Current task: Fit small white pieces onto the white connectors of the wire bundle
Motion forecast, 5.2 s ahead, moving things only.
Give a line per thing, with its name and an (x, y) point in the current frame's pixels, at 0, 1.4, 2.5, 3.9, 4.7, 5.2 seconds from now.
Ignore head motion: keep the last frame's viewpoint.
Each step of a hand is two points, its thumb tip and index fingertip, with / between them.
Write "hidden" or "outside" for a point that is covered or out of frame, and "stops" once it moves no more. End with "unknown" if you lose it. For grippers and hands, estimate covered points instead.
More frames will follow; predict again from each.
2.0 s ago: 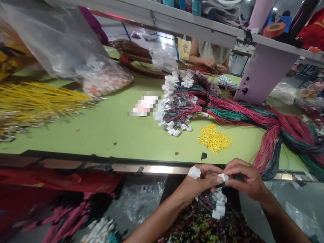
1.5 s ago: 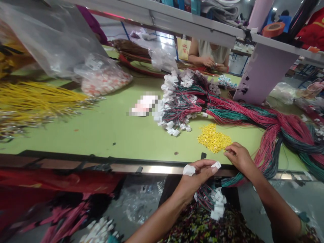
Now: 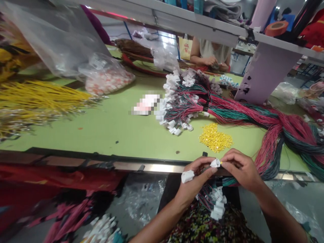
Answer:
left hand: (217, 168)/(216, 162) (216, 171)/(217, 165) (223, 169)/(227, 169) (212, 162)/(213, 155) stops
right hand: (223, 163)/(221, 164) (219, 166)/(219, 164) (216, 185)/(218, 169) (225, 153)/(223, 155) (223, 160)/(222, 163) (220, 161)/(217, 164)

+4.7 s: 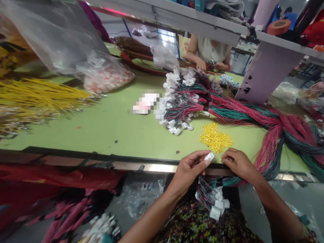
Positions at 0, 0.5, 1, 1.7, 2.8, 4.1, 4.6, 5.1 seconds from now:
red and green wire bundle with white connectors: (213, 189) (212, 189) (214, 191) (215, 192) (212, 198) hidden hidden hidden
left hand: (210, 161)/(211, 154) (210, 163)/(211, 155) (214, 168)/(217, 162) (214, 169)/(218, 164) (167, 173)/(164, 165) (189, 150)/(189, 145) (191, 153)/(193, 152) (193, 154)/(195, 152)
right hand: (223, 160)/(223, 163) (220, 161)/(218, 164) (223, 165)/(217, 165) (220, 166)/(221, 164) (226, 184)/(222, 185) unknown

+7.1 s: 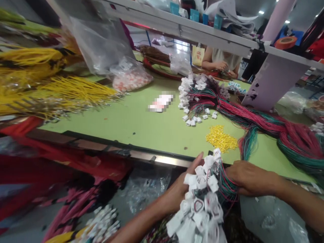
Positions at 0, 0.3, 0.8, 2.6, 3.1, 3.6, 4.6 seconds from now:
red and green wire bundle with white connectors: (215, 188) (205, 185) (205, 184) (225, 182) (223, 183) (225, 180) (219, 184)
pile of small yellow pieces: (221, 138) (221, 138) (221, 138) (221, 138) (215, 136) stops
left hand: (201, 186)/(208, 168) (179, 177)/(191, 171) (211, 192)/(212, 176) (256, 158)/(254, 163) (252, 161)/(249, 161) (243, 178)/(249, 167) (215, 185)/(225, 176)
right hand: (230, 188)/(228, 186) (223, 179)/(217, 181) (214, 178)/(212, 180) unknown

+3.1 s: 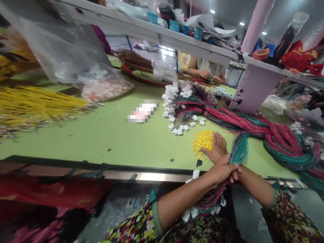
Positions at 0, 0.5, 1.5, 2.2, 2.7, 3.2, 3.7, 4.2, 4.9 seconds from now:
red and green wire bundle with white connectors: (214, 192) (215, 188) (209, 194) (189, 195) (187, 184) (192, 184) (196, 183) (200, 178) (192, 181)
left hand: (241, 165)/(238, 166) (233, 185)/(238, 172) (205, 196)/(215, 185) (179, 196)/(181, 181) (176, 202)/(187, 186) (186, 204)/(185, 188) (189, 187)/(194, 185) (192, 194)/(191, 182) (207, 176)/(207, 163)
right hand: (209, 155)/(208, 150) (228, 178)/(220, 163) (220, 180)/(216, 170) (196, 187)/(195, 186) (194, 187)/(194, 177) (195, 184)/(193, 179) (193, 192)/(193, 169) (193, 187)/(192, 177) (207, 191)/(204, 173)

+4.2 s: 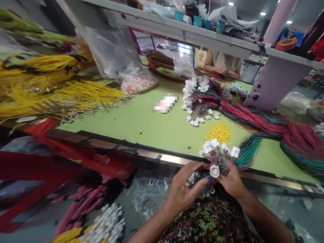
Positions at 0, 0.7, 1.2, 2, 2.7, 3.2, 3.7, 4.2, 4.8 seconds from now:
red and green wire bundle with white connectors: (215, 166) (208, 166) (211, 164) (203, 162) (209, 161) (206, 164) (206, 164) (208, 162) (209, 162)
left hand: (207, 179)/(207, 168) (223, 164)/(223, 153) (219, 154)/(222, 150) (210, 135)/(209, 145) (221, 151)/(215, 149) (211, 149)/(213, 148) (213, 148)/(211, 151) (217, 146)/(218, 150) (220, 148)/(213, 146)
right hand: (209, 172)/(207, 164) (222, 176)/(220, 161) (230, 160)/(223, 157) (206, 194)/(192, 197) (221, 156)/(220, 166) (229, 155)/(227, 155) (217, 152)/(214, 153) (222, 148)/(223, 149) (220, 148)/(222, 150)

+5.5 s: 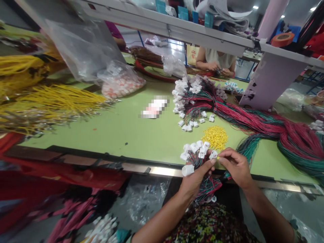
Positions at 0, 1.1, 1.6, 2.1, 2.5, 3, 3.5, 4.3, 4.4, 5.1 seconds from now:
right hand: (219, 158)/(218, 158) (219, 159)/(220, 158) (218, 161)/(221, 156) (238, 169)/(237, 165) (259, 194)/(255, 195) (226, 164)/(223, 157) (221, 160)/(214, 155) (230, 155)/(226, 157) (231, 154)/(227, 156) (227, 156)/(224, 158)

